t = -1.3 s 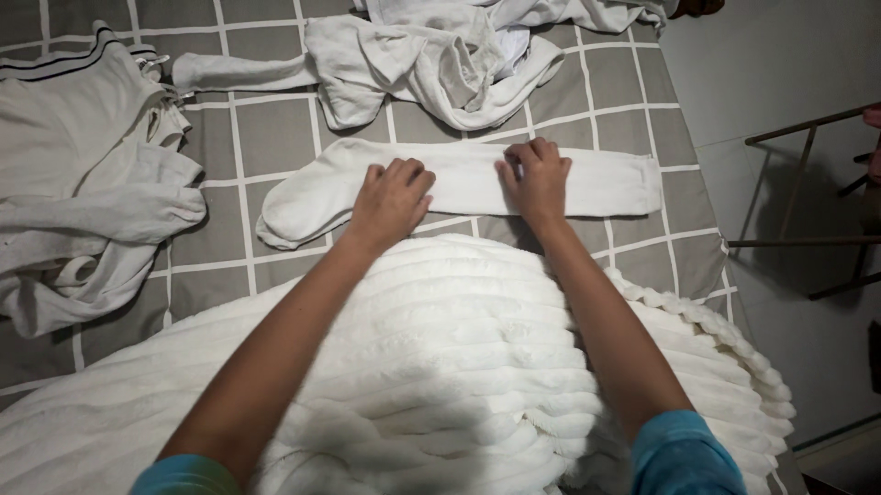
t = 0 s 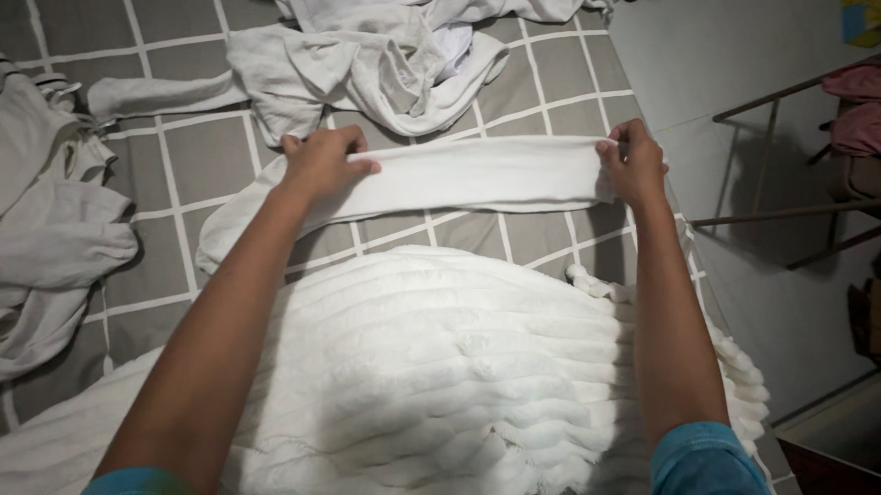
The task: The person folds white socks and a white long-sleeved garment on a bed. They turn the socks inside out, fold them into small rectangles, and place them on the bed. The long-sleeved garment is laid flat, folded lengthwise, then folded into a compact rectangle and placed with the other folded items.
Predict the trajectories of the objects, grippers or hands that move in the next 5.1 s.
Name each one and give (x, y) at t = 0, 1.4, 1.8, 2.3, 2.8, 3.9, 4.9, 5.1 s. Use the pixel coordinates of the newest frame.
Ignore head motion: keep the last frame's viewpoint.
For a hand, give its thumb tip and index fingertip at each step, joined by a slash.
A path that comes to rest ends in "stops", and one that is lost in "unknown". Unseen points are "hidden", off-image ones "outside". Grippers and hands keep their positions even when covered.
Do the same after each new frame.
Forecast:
pair of long white socks: (447, 175) (393, 191) (389, 189) (404, 187) (413, 196) (474, 183) stops
left hand: (379, 171)/(360, 160) (216, 231)/(197, 233) (212, 235)/(186, 227) (228, 231)/(170, 225) (266, 181)/(239, 167) (352, 157)/(328, 152) (334, 176)/(300, 173) (348, 175)/(335, 178)
right hand: (600, 143)/(616, 140) (428, 206)/(415, 170) (428, 206)/(420, 168) (382, 206)/(366, 170) (271, 269)/(288, 163) (438, 197)/(463, 178) (376, 191)/(394, 137) (376, 215)/(415, 146)

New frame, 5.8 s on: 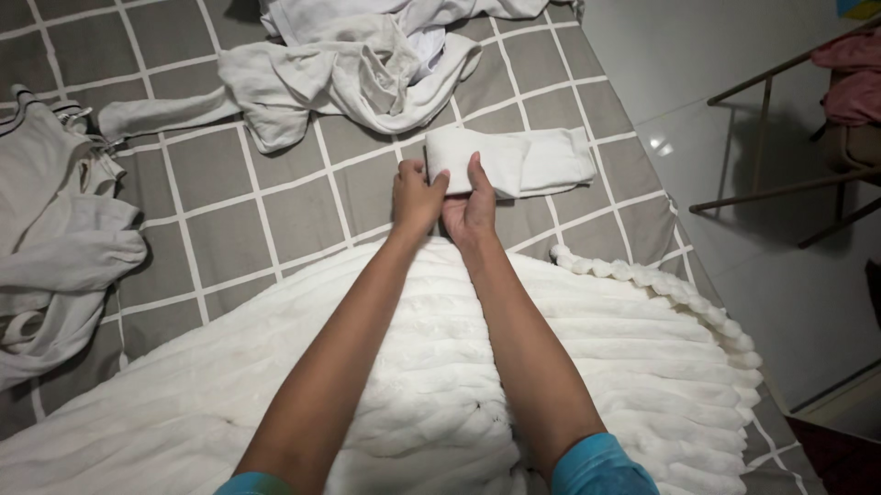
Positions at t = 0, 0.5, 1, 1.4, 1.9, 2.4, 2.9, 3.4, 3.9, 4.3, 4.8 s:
pair of long white socks: (507, 162) (518, 160) (529, 166) (536, 162) (533, 160) (455, 188) (362, 183) (44, 90) (116, 123) (120, 133) (149, 134)
bunch of crumpled white socks: (337, 83) (337, 83) (337, 83) (337, 83) (337, 83) (337, 83) (337, 83) (337, 83) (337, 83) (336, 75) (369, 71)
left hand: (446, 172)/(417, 163) (459, 163)/(440, 170) (483, 171)/(456, 173) (497, 166)/(454, 162) (504, 163)/(471, 123) (422, 213)/(406, 186) (321, 214)/(305, 200) (93, 159)/(59, 135) (136, 178)/(88, 139) (155, 191)/(136, 157) (160, 194)/(146, 161)
right hand: (479, 157)/(459, 150) (495, 154)/(489, 147) (573, 164)/(584, 153) (580, 164)/(603, 139) (567, 160)/(610, 161) (499, 163)/(532, 147) (399, 151)/(405, 141) (65, 33)/(70, 16) (158, 73)/(168, 69) (200, 109)/(203, 92) (347, 52)/(341, 32)

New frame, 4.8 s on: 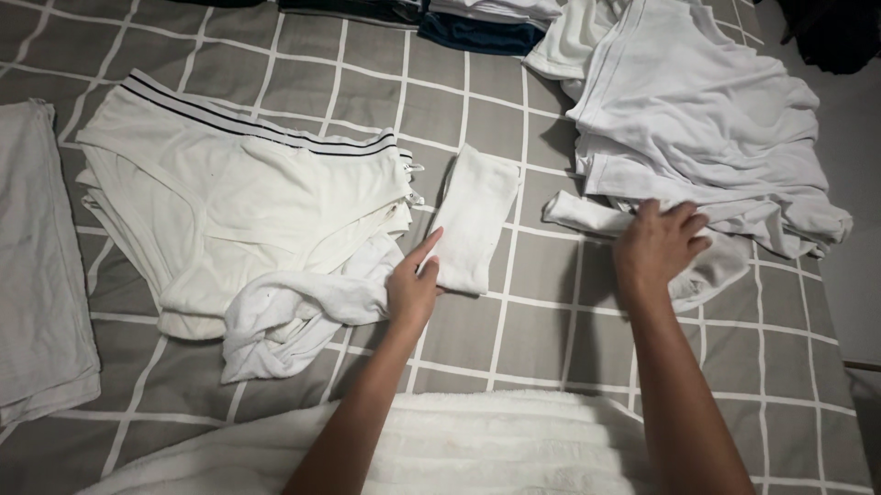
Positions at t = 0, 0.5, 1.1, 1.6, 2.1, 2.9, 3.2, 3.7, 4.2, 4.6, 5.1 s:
pair of long white socks: (475, 220) (476, 212) (467, 207) (458, 191) (456, 201) (434, 200) stops
single long white sock: (303, 313) (303, 313) (303, 313) (303, 313) (303, 313) (303, 313) (303, 313) (282, 368) outside outside outside
left hand: (437, 259)/(440, 228) (467, 270)/(457, 250) (479, 270)/(475, 255) (481, 269)/(479, 254) (474, 267)/(477, 259) (467, 282)/(459, 229) (456, 267)/(452, 243) (363, 330)/(347, 315) outside outside outside
right hand: (643, 225)/(651, 211) (489, 230)/(512, 223) (494, 180)/(523, 190) (486, 153)/(499, 140) (469, 163)/(497, 125) (424, 189)/(428, 150) (429, 191)/(448, 148) (382, 349)/(398, 296) (471, 459)/(458, 406) outside outside

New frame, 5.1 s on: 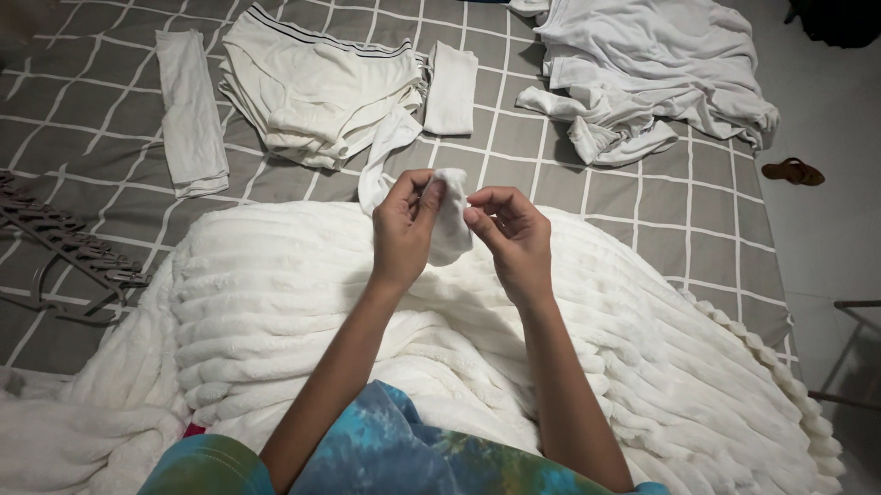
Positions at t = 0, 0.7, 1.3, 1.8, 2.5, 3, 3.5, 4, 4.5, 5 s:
single long white sock: (449, 220) (442, 239) (446, 239) (452, 237) (472, 221) (503, 230) (505, 233) (510, 235) (503, 224) (509, 232)
left hand: (440, 185)/(444, 181) (448, 211)/(445, 191) (455, 207)/(446, 201) (450, 204)/(449, 201) (464, 174)/(464, 165) (497, 203)/(495, 193) (508, 220)/(510, 211) (529, 240)/(520, 211) (512, 224)/(494, 201) (506, 228)/(497, 218)
right hand: (469, 214)/(473, 199) (458, 221)/(459, 220) (469, 223)/(465, 220) (489, 213)/(484, 215) (528, 185)/(529, 188) (557, 192)/(556, 180) (542, 203)/(536, 190) (532, 217)/(552, 190) (550, 208)/(557, 189) (548, 209)/(572, 192)

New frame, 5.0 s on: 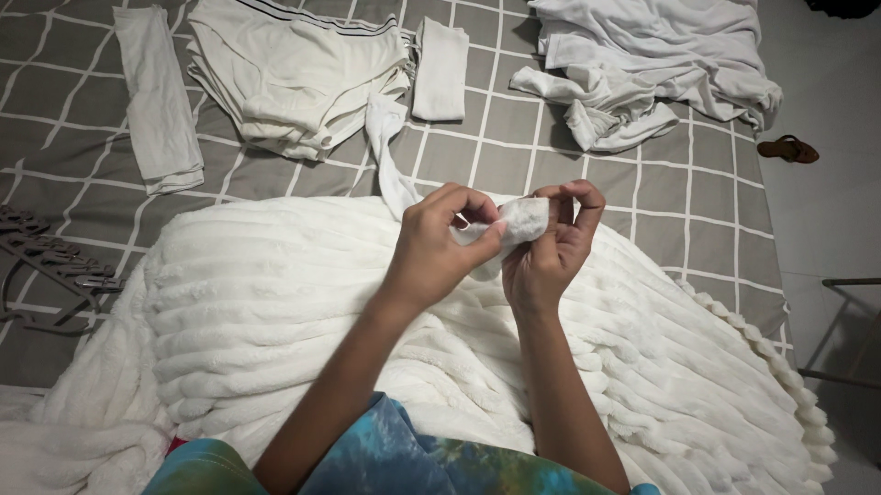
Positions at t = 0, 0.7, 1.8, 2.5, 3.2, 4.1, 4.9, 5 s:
single long white sock: (504, 231) (498, 235) (493, 240) (563, 181) (546, 194) (542, 213) stops
left hand: (501, 227)/(491, 216) (491, 201)/(488, 197) (504, 164)/(493, 163) (564, 156)/(562, 136) (538, 147)/(543, 127) (542, 151)/(552, 137) (495, 116)/(509, 114) (507, 125)/(515, 122)
right hand: (545, 205)/(571, 187) (562, 223)/(561, 196) (533, 191)/(513, 211) (712, 132)/(660, 134) (597, 167)/(597, 170) (614, 167)/(592, 184) (625, 186)/(608, 197) (620, 186)/(603, 196)

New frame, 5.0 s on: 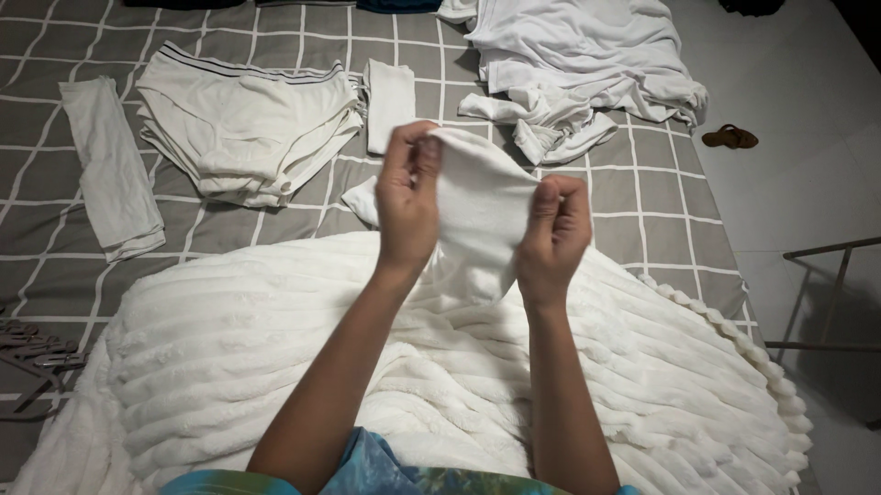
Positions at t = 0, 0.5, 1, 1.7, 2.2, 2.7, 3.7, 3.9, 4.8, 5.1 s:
single long white sock: (478, 220) (477, 231) (477, 237) (477, 232) (478, 243) (472, 243) (477, 251) (474, 245) (475, 261) (476, 265)
left hand: (434, 142)/(443, 139) (482, 190)/(491, 189) (462, 192)/(467, 177) (463, 162)/(470, 157) (497, 208)/(459, 164) (479, 202)/(441, 154) (486, 210)/(480, 189) (461, 188)/(468, 175) (478, 220)/(487, 204) (482, 235)/(493, 223)
right hand: (547, 185)/(535, 196) (531, 185)/(520, 197) (520, 192)/(511, 211) (510, 184)/(503, 209) (517, 188)/(511, 189) (488, 212)/(498, 201) (511, 200)/(509, 199) (557, 184)/(542, 194) (493, 220)/(501, 207) (519, 205)/(522, 207)

